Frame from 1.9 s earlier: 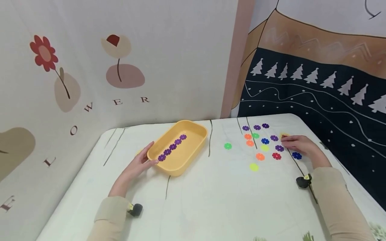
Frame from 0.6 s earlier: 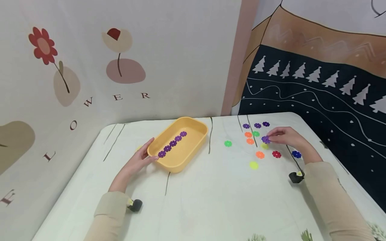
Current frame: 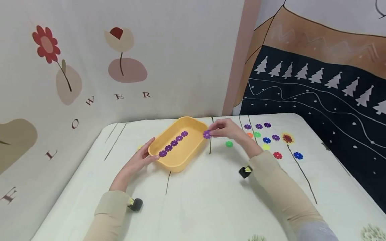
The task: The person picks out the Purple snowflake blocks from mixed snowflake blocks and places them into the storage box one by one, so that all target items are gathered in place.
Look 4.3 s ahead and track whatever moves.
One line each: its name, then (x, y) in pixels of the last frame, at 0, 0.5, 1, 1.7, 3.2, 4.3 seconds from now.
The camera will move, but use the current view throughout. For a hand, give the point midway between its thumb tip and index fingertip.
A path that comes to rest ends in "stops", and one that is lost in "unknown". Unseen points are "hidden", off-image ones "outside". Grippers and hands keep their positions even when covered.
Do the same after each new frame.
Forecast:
purple snowflake block: (207, 135) (171, 149) (169, 157) stops
right hand: (204, 131) (168, 147) (164, 153) (169, 143) (271, 123) (273, 134)

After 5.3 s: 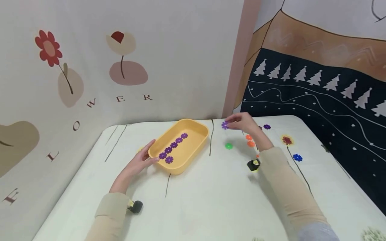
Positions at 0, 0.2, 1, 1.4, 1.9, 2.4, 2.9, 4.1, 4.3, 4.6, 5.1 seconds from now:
purple snowflake block: (225, 125) (207, 128) (175, 149) (177, 153) stops
purple snowflake block: (247, 128) (247, 128) (247, 128) (247, 128) (247, 128) (247, 128) (247, 128) (247, 129) (243, 126) (232, 124) (202, 126)
right hand: (221, 123) (203, 127) (170, 147) (171, 152) (169, 148) (194, 123) (236, 120) (243, 126) (240, 123) (229, 121) (199, 124)

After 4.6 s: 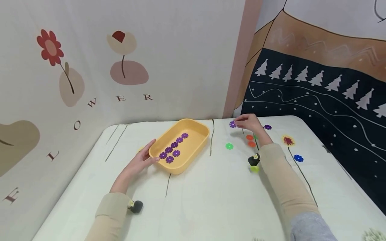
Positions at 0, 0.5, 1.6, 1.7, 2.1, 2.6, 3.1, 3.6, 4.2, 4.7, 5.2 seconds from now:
purple snowflake block: (233, 125) (203, 126) (185, 147) stops
purple snowflake block: (260, 128) (260, 128) (260, 128) (260, 128) (260, 128) (260, 128) (260, 128) (260, 128) (260, 128) (260, 128) (246, 120)
right hand: (230, 121) (200, 124) (180, 145) (180, 145) (179, 142) (195, 122) (229, 116) (251, 119) (258, 126) (256, 126) (243, 117)

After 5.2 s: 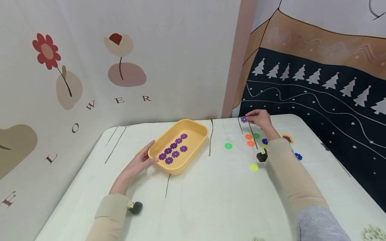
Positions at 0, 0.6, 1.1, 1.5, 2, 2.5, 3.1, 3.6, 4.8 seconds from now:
purple snowflake block: (244, 119) (214, 119) (191, 130) (188, 141) (186, 144) stops
purple snowflake block: (264, 127) (264, 127) (264, 127) (264, 127) (264, 127) (264, 127) (264, 127) hidden (255, 125)
right hand: (241, 117) (211, 116) (188, 128) (183, 138) (183, 141) (182, 132) (215, 114) (246, 114) (253, 123)

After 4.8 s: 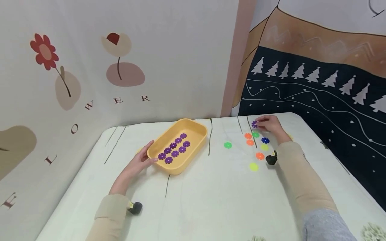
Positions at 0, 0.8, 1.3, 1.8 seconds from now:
purple snowflake block: (255, 124) (214, 121) (192, 132) (190, 137)
right hand: (253, 122) (210, 118) (187, 128) (185, 134)

